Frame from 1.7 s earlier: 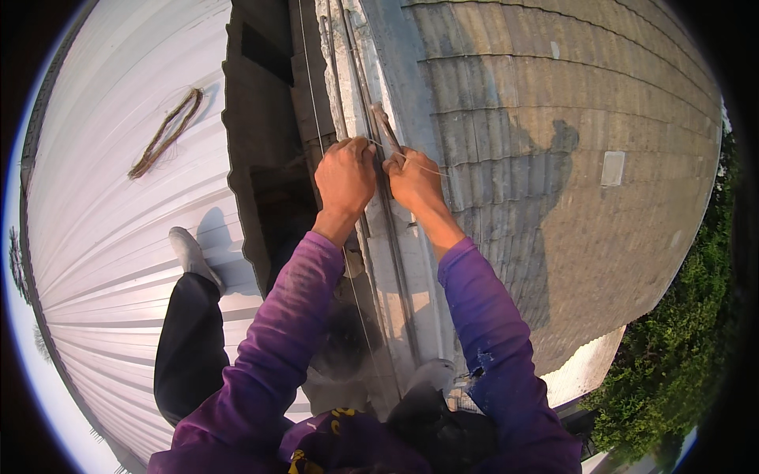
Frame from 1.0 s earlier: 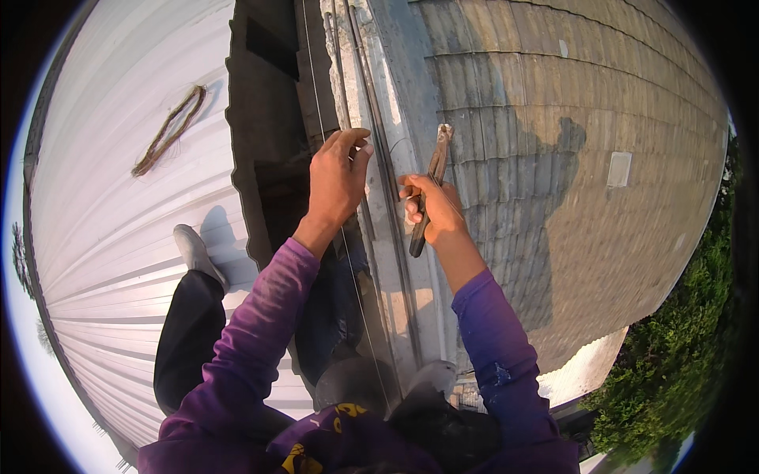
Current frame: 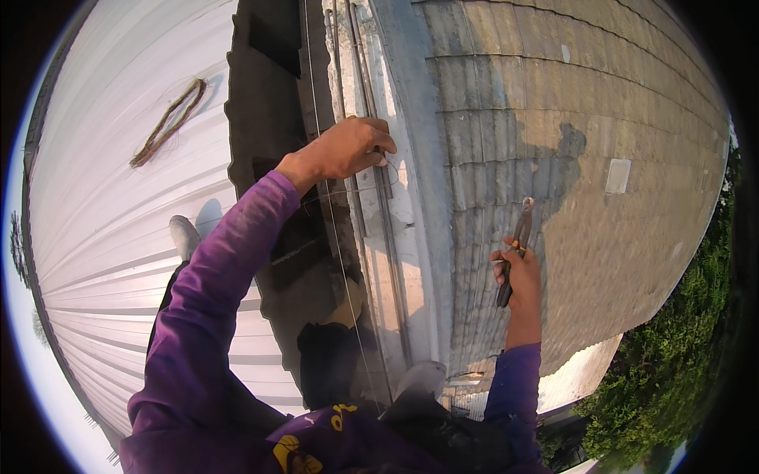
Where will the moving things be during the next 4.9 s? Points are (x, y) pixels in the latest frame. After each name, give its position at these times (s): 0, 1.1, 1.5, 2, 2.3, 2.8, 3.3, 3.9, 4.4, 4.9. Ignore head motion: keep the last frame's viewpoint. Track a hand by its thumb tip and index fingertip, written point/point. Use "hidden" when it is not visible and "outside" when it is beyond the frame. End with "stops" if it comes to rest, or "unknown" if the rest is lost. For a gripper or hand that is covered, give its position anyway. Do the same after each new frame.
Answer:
metal pincer pliers with dark handles: (516, 248) (466, 156) (460, 149) (451, 154) (444, 159) (461, 170) (454, 170) (457, 164) (456, 168) (447, 161)
short piece of thin tie wire: (391, 169) hidden hidden (451, 190) hidden hidden hidden hidden hidden hidden
left hand: (385, 155)/(393, 143) (441, 241)/(437, 202) (451, 242)/(448, 201) (451, 219)/(463, 203) (419, 156)/(461, 163) (425, 144)/(457, 142) (424, 143)/(449, 147) (436, 140)/(450, 147) (436, 145)/(459, 151) (431, 157)/(446, 139)
right hand: (511, 239)/(505, 237) (487, 181)/(456, 132) (486, 170)/(450, 121) (467, 163)/(453, 142) (458, 158)/(451, 153) (461, 196)/(477, 185) (470, 195)/(482, 171) (495, 183)/(473, 145) (477, 193)/(479, 167) (475, 190)/(459, 172)

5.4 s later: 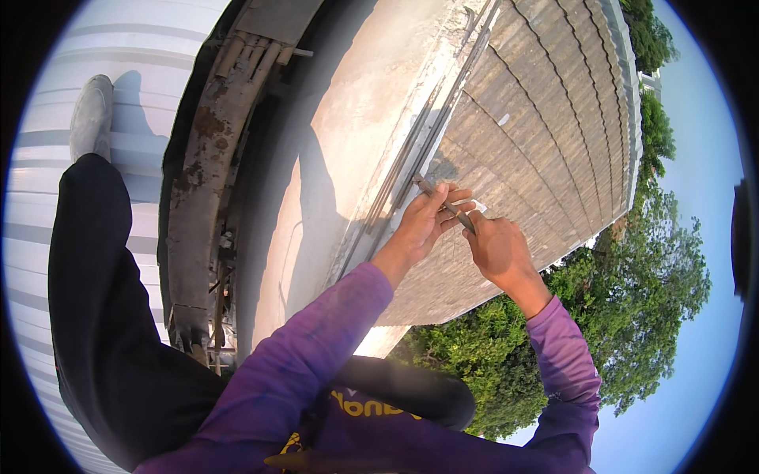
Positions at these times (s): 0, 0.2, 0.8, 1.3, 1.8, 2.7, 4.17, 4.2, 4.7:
metal pincer pliers with dark handles: (459, 214) (464, 219) (462, 222) (465, 237) (428, 297) (365, 323) (354, 261) (354, 261) (364, 260)
short piece of thin tie wire: hidden hidden hidden hidden (412, 241) (322, 271) (316, 245) (317, 247) (341, 249)
left hand: (446, 185)/(456, 187) (442, 179)/(453, 184) (444, 182)/(451, 189) (463, 202)/(458, 218) (408, 227)/(404, 244) (326, 263)/(301, 280) (326, 262)/(326, 266) (327, 263)/(326, 267) (351, 261)/(347, 268)
right hand: (468, 233)/(474, 225) (464, 234)/(469, 245) (478, 219)/(471, 246) (451, 264)/(460, 264) (435, 318)/(420, 318) (382, 347)/(360, 353) (335, 295)/(361, 273) (335, 294)/(362, 269) (345, 287)/(376, 262)

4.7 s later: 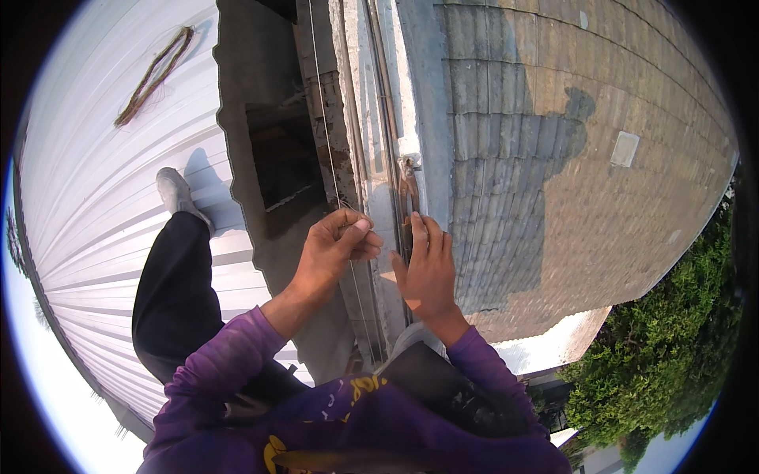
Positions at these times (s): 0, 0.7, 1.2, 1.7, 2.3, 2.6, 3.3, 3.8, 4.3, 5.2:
short piece of thin tie wire: (347, 209) hidden hidden (371, 147) (368, 152) (367, 153) (371, 159) (374, 167) (365, 161) (373, 165)
left hand: (362, 218)/(370, 228) (362, 157)/(344, 156) (364, 159)/(360, 158) (365, 154)/(372, 159) (356, 153)/(369, 149) (355, 158)/(357, 146) (356, 166)/(355, 153) (364, 169)/(356, 149) (358, 165)/(345, 149) (359, 169)/(358, 164)
right hand: (398, 254)/(417, 215) (433, 122)/(439, 128) (395, 118)/(397, 119) (383, 128)/(384, 135) (376, 134)/(372, 144) (379, 137)/(371, 141) (387, 147)/(381, 143) (385, 153)/(381, 141) (379, 159)/(373, 154) (390, 150)/(387, 152)

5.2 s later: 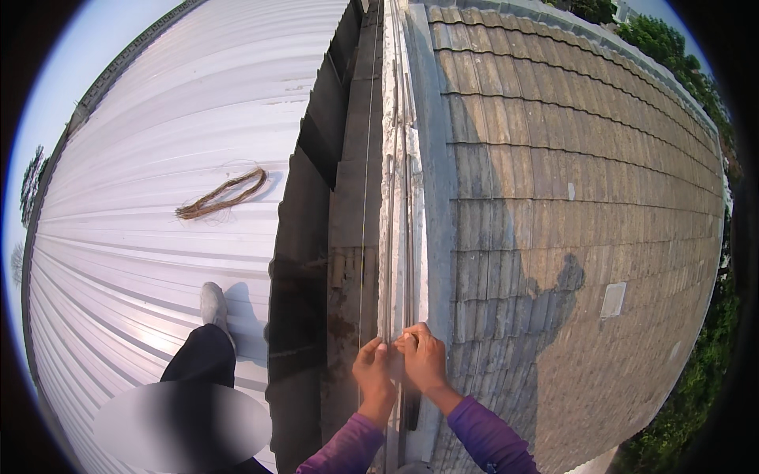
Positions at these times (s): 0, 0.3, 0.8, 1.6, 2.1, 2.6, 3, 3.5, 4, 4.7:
metal pincer pliers with dark handles: (412, 401) (412, 401) (412, 401) (412, 401) (412, 401) (412, 401) (412, 401) (412, 401) (412, 401) (415, 384)
short piece of thin tie wire: (393, 344) (392, 343) (360, 353) (350, 347) (396, 331) (394, 332) (385, 336) (388, 340) (394, 343) (405, 355)
left hand: (382, 345)/(381, 341) (383, 342)/(384, 341) (391, 350)/(389, 347) (376, 339)/(382, 339) (390, 330)/(388, 328) (396, 326)/(384, 326) (384, 317)/(382, 313) (382, 336)/(395, 342) stops
right hand: (407, 335)/(405, 336) (407, 339)/(405, 338) (387, 355)/(381, 344) (398, 336)/(398, 332) (392, 345)/(398, 344) (401, 351)/(393, 339) (396, 343)/(399, 339) (392, 337)/(403, 343) (397, 334)/(403, 347) (414, 398)/(432, 391)

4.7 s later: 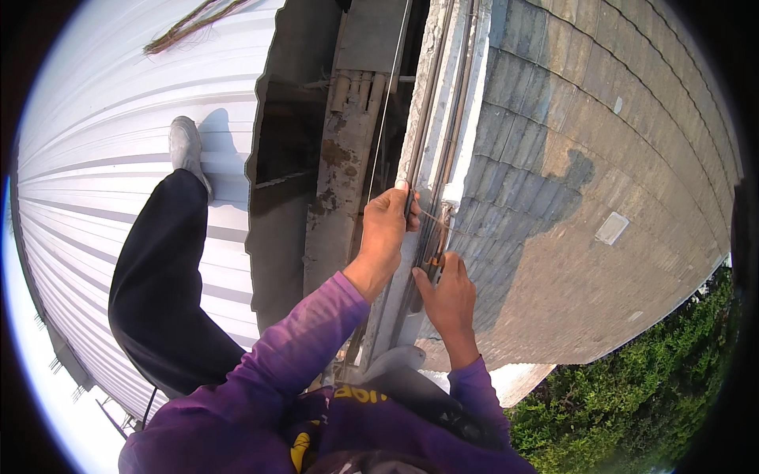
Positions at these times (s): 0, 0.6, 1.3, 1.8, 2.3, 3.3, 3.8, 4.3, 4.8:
metal pincer pliers with dark handles: (435, 260) (547, 291) (459, 239) (450, 198) (450, 202) (437, 205) (433, 223) (411, 226) (419, 240)
short piece of thin tie wire: (425, 213) (432, 215) (443, 217) (433, 211) (433, 212) (442, 208) (442, 232) hidden hidden
left hand: (404, 182)/(419, 200) (411, 185)/(427, 205) (419, 192)/(436, 206) (421, 193)/(436, 207) (421, 193)/(438, 207) (429, 191)/(444, 207) (453, 247)/(452, 242) (416, 188)/(462, 193) (449, 189)/(458, 201)
right hand: (423, 269)/(444, 263) (529, 301)/(547, 289) (499, 289)/(480, 258) (496, 238)/(482, 220) (497, 241)/(486, 199) (503, 234)/(493, 202) (483, 242)/(490, 242) (470, 247)/(479, 254) (456, 263)/(472, 266)

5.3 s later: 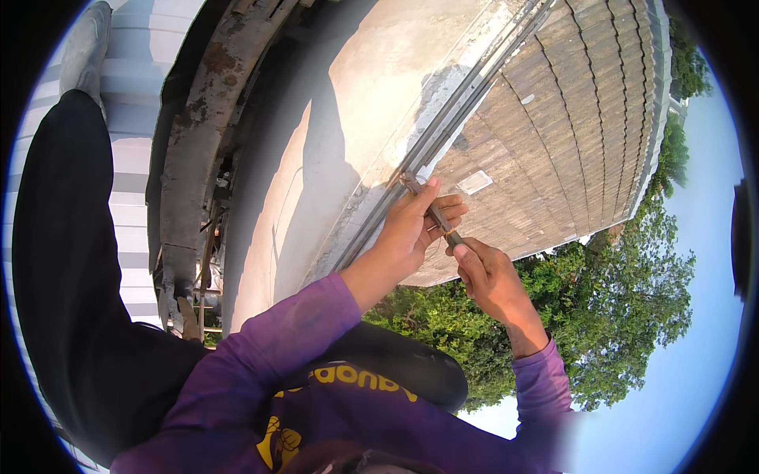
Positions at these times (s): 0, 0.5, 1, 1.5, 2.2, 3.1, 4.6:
left hand: (433, 179)/(441, 189) (435, 175)/(443, 187) (441, 201)/(448, 196) (421, 175)/(450, 191) (426, 163)/(444, 186) (429, 160)/(442, 176) (432, 170)/(443, 186)
right hand: (455, 248)/(453, 255) (459, 258)/(478, 236) (458, 266)/(462, 250) (463, 261)/(467, 243) (460, 250)/(461, 246) (460, 255)/(481, 229) (470, 230)/(461, 253)

